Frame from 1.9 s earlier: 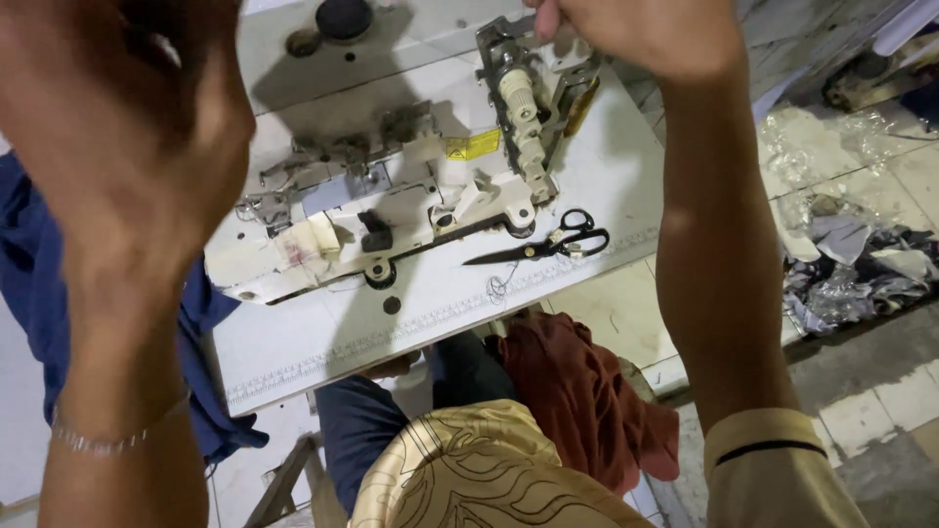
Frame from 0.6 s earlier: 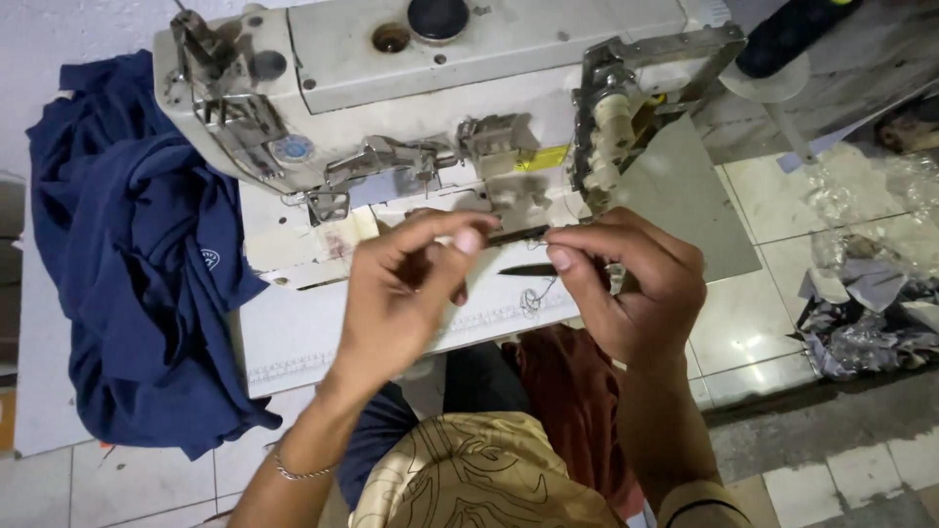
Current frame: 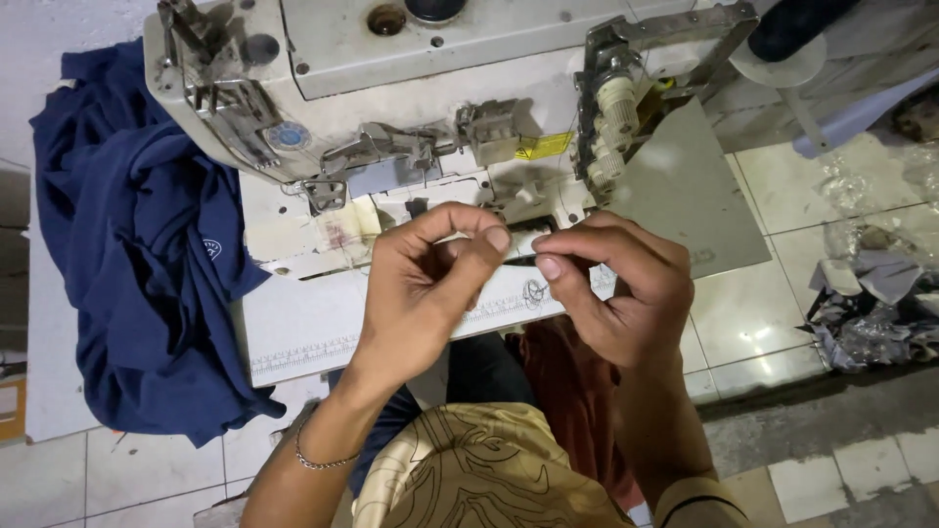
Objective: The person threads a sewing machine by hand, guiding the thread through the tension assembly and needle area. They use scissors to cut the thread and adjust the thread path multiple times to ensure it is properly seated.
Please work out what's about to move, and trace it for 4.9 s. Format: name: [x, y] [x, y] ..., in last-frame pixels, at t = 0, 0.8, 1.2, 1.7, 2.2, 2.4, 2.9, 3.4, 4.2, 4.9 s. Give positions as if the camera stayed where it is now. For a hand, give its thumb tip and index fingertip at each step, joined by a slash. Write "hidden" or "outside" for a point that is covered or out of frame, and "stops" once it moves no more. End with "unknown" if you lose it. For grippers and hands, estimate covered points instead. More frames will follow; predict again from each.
thin dark sewing thread: [524, 243] [526, 234] [537, 230] [574, 191] [595, 81] [593, 77] [584, 86] [562, 103] [504, 158] [510, 145]
left hand: [503, 237]/[509, 243] [500, 219]/[504, 217] [532, 238]/[528, 225] [507, 179]/[510, 177] [540, 101]/[541, 67] [541, 104]/[537, 69] [553, 102]/[548, 74] [536, 124]/[516, 120] [456, 174]/[457, 170] [463, 157]/[463, 154]
right hand: [546, 252]/[543, 242] [550, 245]/[541, 235] [523, 245]/[549, 222] [588, 162]/[597, 178] [610, 64]/[621, 80] [610, 67]/[619, 88] [605, 71]/[611, 95] [644, 60]/[636, 63] [551, 141]/[538, 144] [553, 129]/[549, 125]

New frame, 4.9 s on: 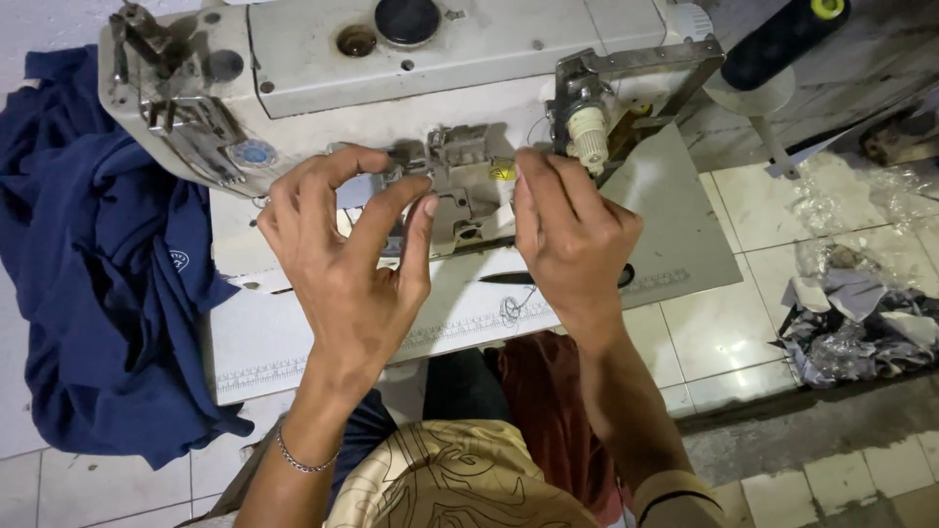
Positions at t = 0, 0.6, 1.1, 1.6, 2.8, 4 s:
thin dark sewing thread: [477, 176] [478, 178] [480, 180] [480, 176] [515, 209] [471, 188]
left hand: [426, 189]/[426, 187] [432, 189]/[432, 186] [437, 188]/[431, 186] [437, 187]/[436, 183] [501, 224]/[499, 209] [430, 223]/[424, 205]
right hand: [522, 160]/[518, 156] [517, 162]/[518, 155] [520, 165]/[518, 161] [516, 160]/[518, 157] [524, 210]/[526, 204] [518, 164]/[514, 154]

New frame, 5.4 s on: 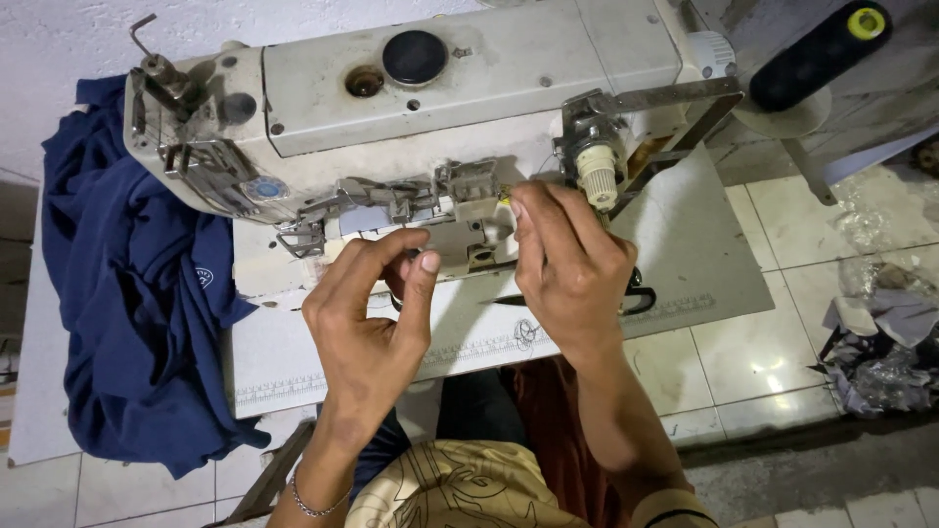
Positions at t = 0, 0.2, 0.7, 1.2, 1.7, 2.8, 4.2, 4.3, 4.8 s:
thin dark sewing thread: [469, 224] [465, 228] [467, 224] [469, 220] [472, 216] [504, 188] [491, 213] [507, 216] [544, 220]
left hand: [432, 255]/[424, 238] [412, 261]/[403, 239] unknown
right hand: [524, 197]/[518, 187] [524, 197]/[518, 187] [562, 185]/[557, 189] [524, 194]/[518, 188] [525, 191]/[522, 185] [520, 194]/[517, 184] [536, 264]/[545, 250] [530, 250]/[537, 236] [564, 269]/[568, 259]

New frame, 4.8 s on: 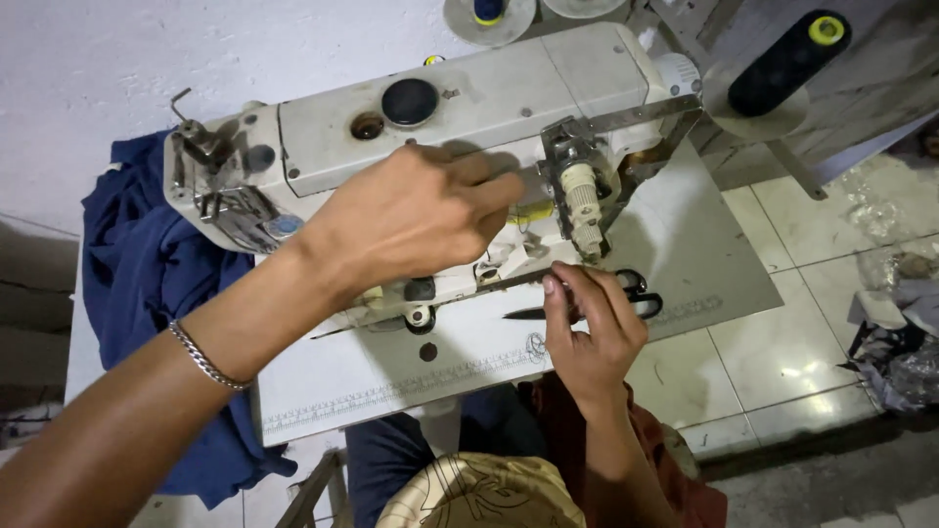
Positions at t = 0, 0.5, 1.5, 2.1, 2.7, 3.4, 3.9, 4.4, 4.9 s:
thin dark sewing thread: [528, 235] [484, 249] [366, 297] [374, 332] [418, 268] [475, 294] [464, 329] [485, 354] [471, 302]
left hand: [435, 200]/[481, 193] [407, 182]/[419, 182] [342, 342]/[344, 332] [337, 341]/[344, 326] [386, 260]/[375, 240] [473, 327]/[479, 322] [453, 385]/[454, 360] [443, 322]/[462, 319] [455, 306]/[468, 301]
right hand: [551, 279]/[555, 269] [523, 312]/[520, 299] [363, 242]/[380, 230] [429, 259]/[419, 278] [471, 312]/[459, 289] [489, 302]/[483, 287] [473, 333]/[472, 313] [504, 391]/[498, 383] [467, 321]/[475, 291]

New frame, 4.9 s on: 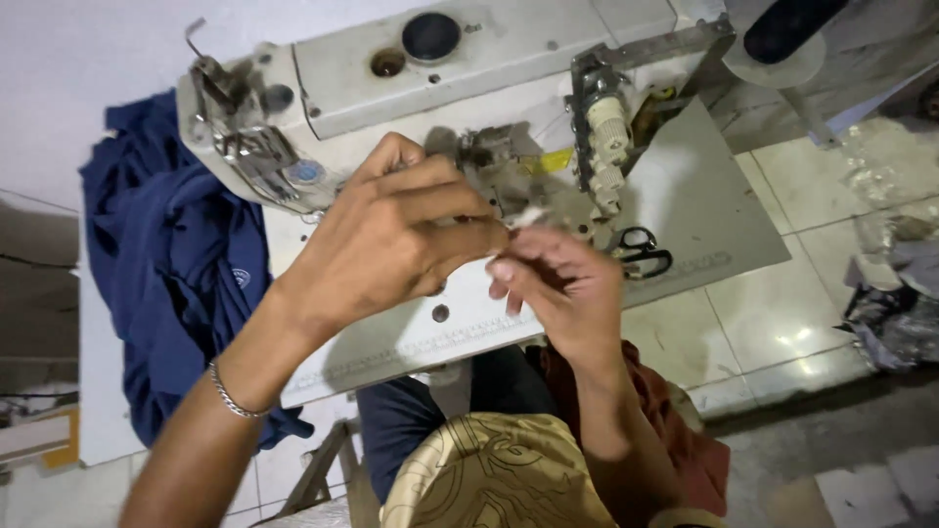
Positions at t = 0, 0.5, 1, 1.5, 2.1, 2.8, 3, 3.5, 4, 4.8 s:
thin dark sewing thread: [508, 245] [545, 274] [537, 272] [502, 266] [491, 270] [484, 266] [483, 269] [503, 271] [500, 276] [510, 334]
left hand: [494, 247]/[507, 241] [529, 269]/[548, 208] [502, 266]/[499, 261] [500, 278]/[498, 262] [476, 275]/[483, 270] [474, 269]/[477, 269] [473, 276]/[479, 263] [479, 256]/[466, 255] [491, 277]/[491, 267] [494, 347]/[517, 312]
right hand: [502, 266]/[509, 236] [558, 296]/[552, 288] [579, 269]/[575, 267] [511, 264]/[513, 248] [513, 275]/[520, 256] [485, 276]/[493, 261] [487, 273]/[494, 262] [570, 294]/[575, 296] [506, 288]/[508, 283] [517, 343]/[523, 335]

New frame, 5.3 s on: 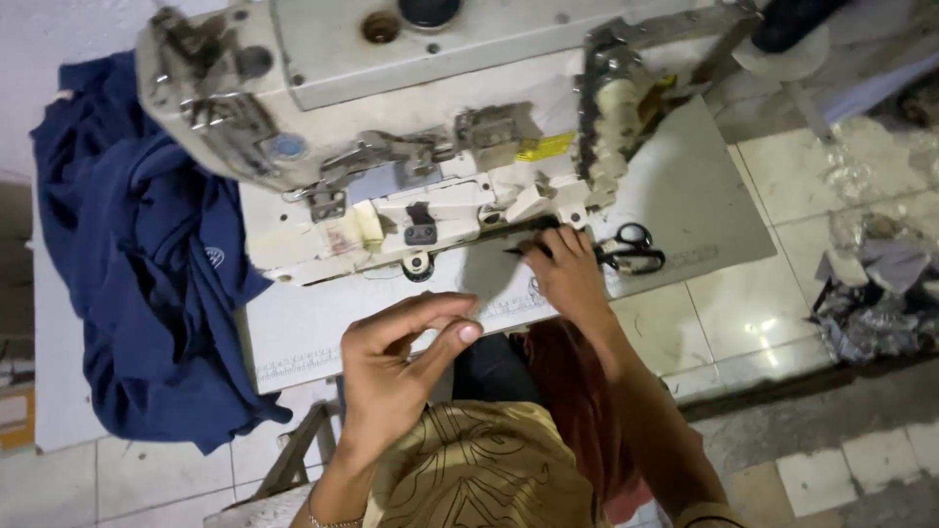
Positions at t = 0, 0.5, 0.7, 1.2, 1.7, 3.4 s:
black scissors: [596, 255] [584, 314] [569, 324] [566, 288] [561, 285] [546, 268]
thin dark sewing thread: [478, 309] [485, 306] [476, 303] [377, 283] [307, 269] [345, 278]
left hand: [476, 335]/[467, 302] [486, 334]/[474, 279] [490, 337]/[476, 280] [479, 378]/[470, 319] [337, 258]/[292, 246] [69, 421]/[81, 404]
right hand: [530, 258]/[529, 248] [515, 298]/[527, 289] [501, 306]/[501, 302] [498, 288]/[486, 283] [492, 287]/[498, 270] [343, 337]/[342, 318]

